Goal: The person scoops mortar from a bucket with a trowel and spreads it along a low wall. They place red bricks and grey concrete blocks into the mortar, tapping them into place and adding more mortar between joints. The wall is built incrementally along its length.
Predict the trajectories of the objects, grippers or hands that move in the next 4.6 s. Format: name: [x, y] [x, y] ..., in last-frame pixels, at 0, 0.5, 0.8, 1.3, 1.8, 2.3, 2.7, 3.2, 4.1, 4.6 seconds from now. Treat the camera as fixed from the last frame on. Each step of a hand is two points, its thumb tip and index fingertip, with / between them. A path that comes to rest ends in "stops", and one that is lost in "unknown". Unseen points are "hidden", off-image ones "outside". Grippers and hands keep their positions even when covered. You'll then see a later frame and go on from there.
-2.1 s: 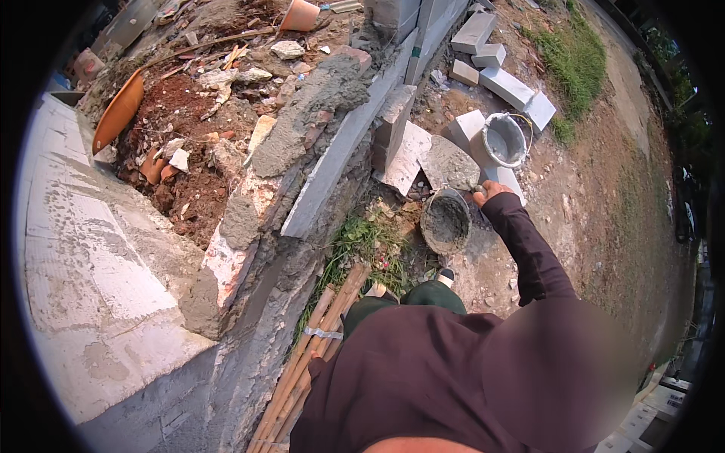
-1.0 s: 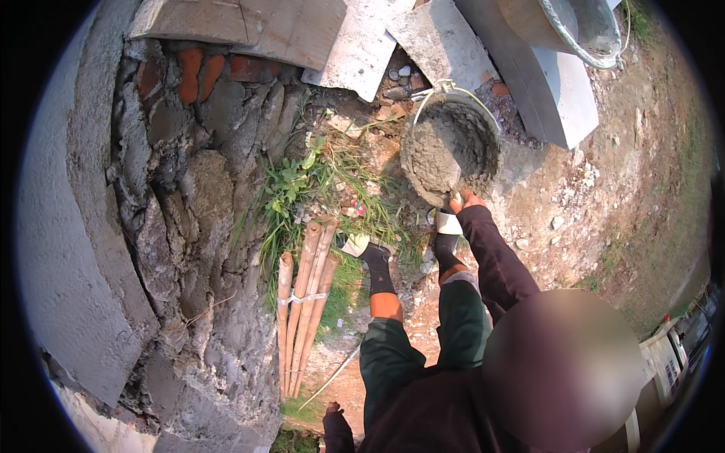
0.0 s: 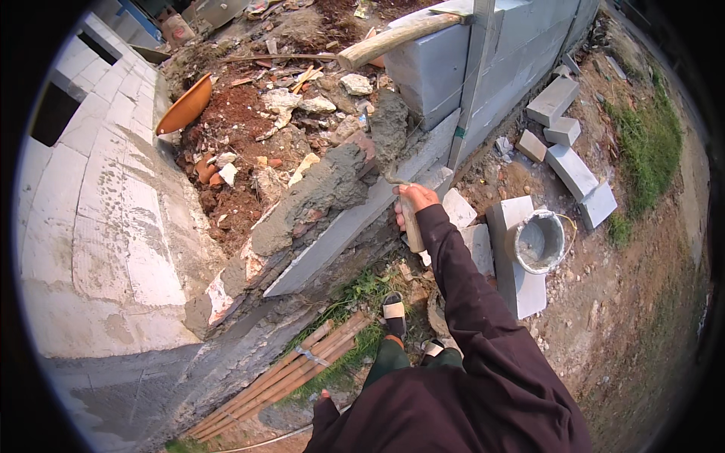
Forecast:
steel trowel with wooden handle: [393, 164] [389, 149] [433, 121] [430, 155] [412, 194] [377, 221] [335, 240] [298, 237] [411, 211] [467, 307]
left hand: [326, 387]/[328, 396] [317, 357]/[319, 368] [322, 327]/[325, 338] [320, 323]/[325, 335] [308, 321]/[314, 334] [306, 324]/[313, 337] [300, 338]/[307, 350] [305, 333]/[311, 344] [307, 313]/[309, 323] [300, 314]/[300, 322]
right hand: [403, 188]/[397, 194] [406, 172]/[406, 178] [442, 162]/[459, 150] [434, 199]/[446, 185] [414, 215]/[409, 226] [378, 242]/[371, 250] [334, 258]/[328, 269] [288, 275]/[284, 277] [402, 259]/[410, 256] [462, 328]/[471, 329]

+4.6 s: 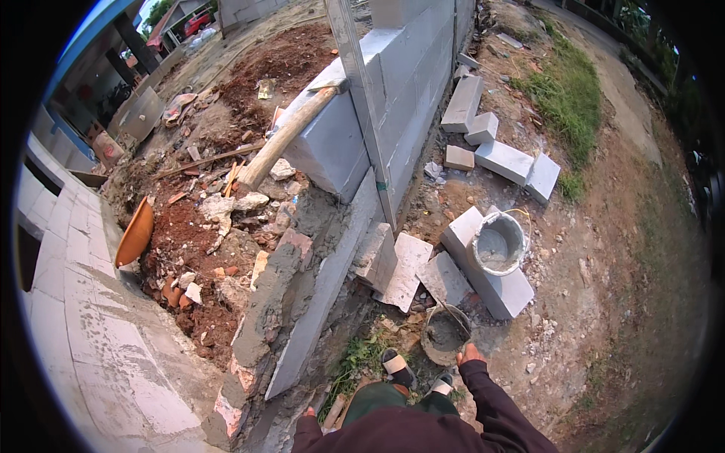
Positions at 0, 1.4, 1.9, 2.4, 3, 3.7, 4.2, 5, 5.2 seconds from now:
steel trowel with wooden handle: [455, 335] [577, 362] [606, 315] [633, 244] [603, 147] [559, 117] [533, 184] [578, 220] [589, 233]
left hand: [309, 400]/[312, 407] [400, 392]/[393, 390] [431, 371]/[419, 375] [474, 323]/[470, 326] [500, 396]/[497, 400] [523, 393]/[521, 400] [532, 348]/[533, 355] [283, 164]/[243, 157] [282, 159]/[249, 155]
right hand: [459, 355]/[468, 352] [557, 381]/[562, 380] [592, 334]/[594, 337] [624, 272]/[625, 271] [600, 178]/[601, 175] [549, 133]/[554, 129] [539, 198]/[544, 196] [580, 234]/[584, 238] [585, 241]/[590, 245]

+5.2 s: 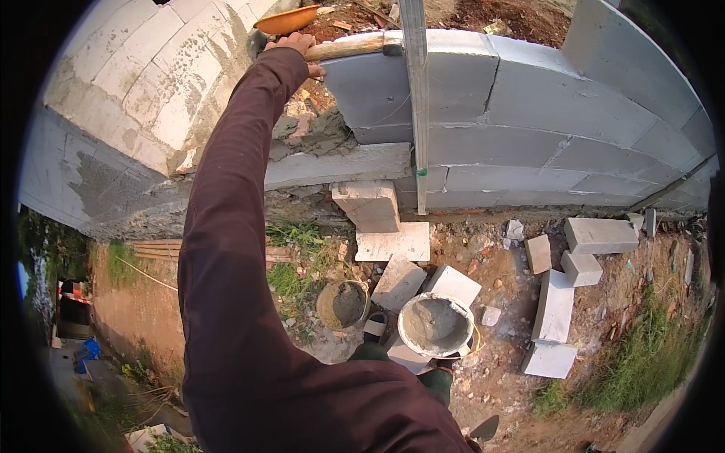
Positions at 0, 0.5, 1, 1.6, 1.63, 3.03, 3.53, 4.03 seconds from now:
steel trowel with wooden handle: [483, 431] [522, 394] [513, 385] [493, 338] [490, 336] [462, 311] [454, 305] [451, 303]
wooden-handled hammer: [346, 49] [265, 123] [366, 289] [372, 274] [374, 275] [378, 263] stops
white mortar bucket with yellow handle: [435, 325] [435, 325] [435, 325] [435, 325] [435, 325] [443, 311] stops
left hand: [324, 67]/[310, 46] [258, 159]/[243, 145] [360, 305]/[351, 301] [368, 264]/[365, 260] [366, 264]/[364, 261] [404, 313]/[404, 318] [406, 314]/[405, 323] [405, 315]/[404, 324]
right hand: [473, 428]/[469, 435] [505, 406]/[505, 412] [496, 404]/[502, 409] [474, 359]/[480, 355] [475, 358]/[480, 354] [461, 332]/[467, 330] [454, 325]/[461, 327] [452, 324]/[458, 321]

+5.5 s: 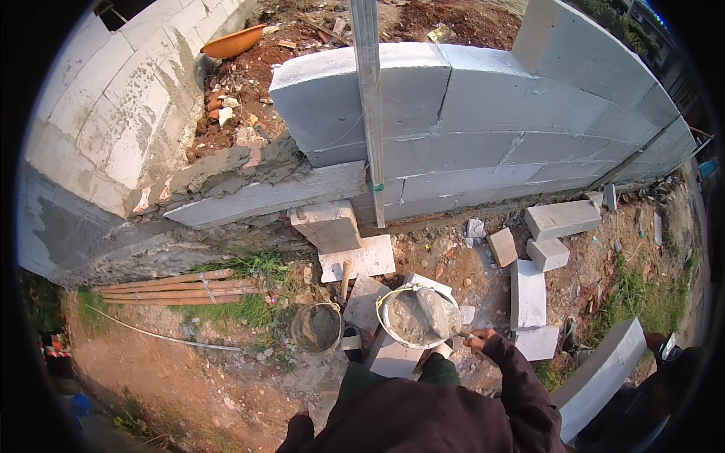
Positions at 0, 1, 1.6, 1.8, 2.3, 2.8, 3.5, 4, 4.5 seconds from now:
steel trowel with wooden handle: [447, 323] [353, 40] [433, 38] [424, 27] [413, 34] [502, 172] [416, 332] [441, 293] [451, 45]
left hand: [307, 407]/[299, 409] [343, 412]/[342, 414] [340, 402]/[335, 398] [342, 398]/[339, 394] [339, 409]/[338, 413] [309, 398]/[313, 404] [274, 427]/[273, 431] [301, 407]/[297, 408] [320, 397]/[315, 395]
right hand: [467, 343]/[472, 347] [399, 36]/[396, 28] [474, 58]/[470, 41] [446, 33]/[436, 17] [447, 40]/[437, 25] [509, 221]/[513, 205] [413, 347]/[419, 344] [461, 315]/[464, 313] [493, 67]/[491, 53]

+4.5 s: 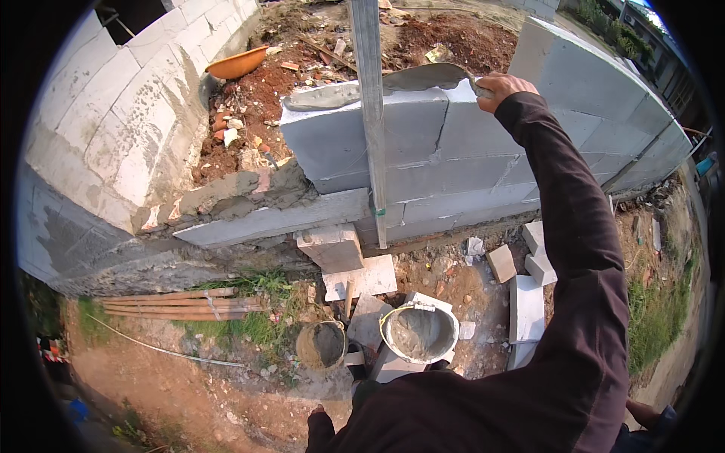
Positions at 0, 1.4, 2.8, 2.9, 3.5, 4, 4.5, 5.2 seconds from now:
steel trowel with wooden handle: [447, 77] [433, 349] [517, 71] [519, 109] [472, 300] [511, 142] [503, 100] [523, 96]
white mortar bucket with yellow handle: [420, 332] [433, 326] [425, 278] [425, 277] [461, 279] [435, 283] [404, 291] [422, 304]
left hand: [324, 412]/[319, 409] [417, 324]/[415, 336] [382, 290]/[392, 292] [385, 288]/[396, 296] [422, 278]/[432, 296] [393, 289]/[406, 301] [365, 306]/[374, 308] [384, 317]/[389, 316]
right hand: [487, 98]/[485, 84] [443, 356]/[446, 353] [544, 110]/[543, 97] [545, 146]/[543, 132] [488, 298]/[487, 295] [531, 171]/[523, 173] [518, 119]/[503, 127] [523, 130]/[528, 125]

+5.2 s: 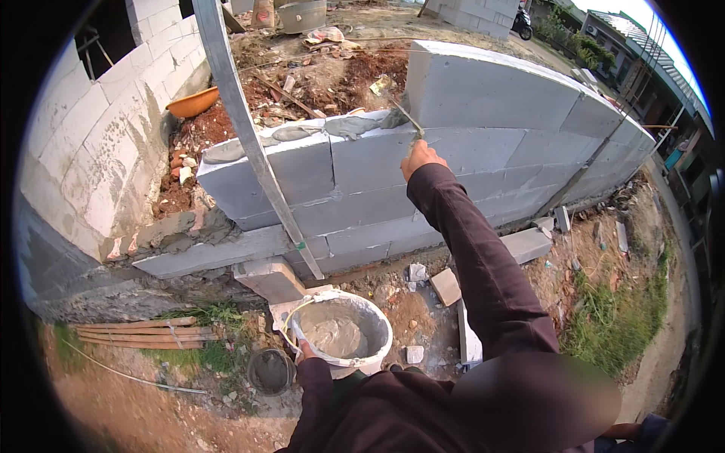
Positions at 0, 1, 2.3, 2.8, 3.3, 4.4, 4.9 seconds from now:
steel trowel with wooden handle: [412, 123] [407, 142] [372, 321] [377, 274] [288, 118] [383, 224] [403, 304]
white mortar bucket with yellow handle: [341, 330] [341, 331] [347, 328] [350, 325] [339, 322] [346, 323] [366, 331]
left hand: [301, 340]/[311, 340] [301, 344]/[313, 345] [311, 342]/[325, 359] [315, 336]/[329, 356] [314, 336]/[331, 345] [312, 336]/[329, 349] [335, 343]/[350, 358]
right hand: [412, 157]/[423, 151] [403, 185]/[414, 164] [387, 319]/[390, 319] [406, 280]/[418, 283] [310, 122]/[321, 115] [414, 245]/[417, 229] [430, 315]/[427, 299]

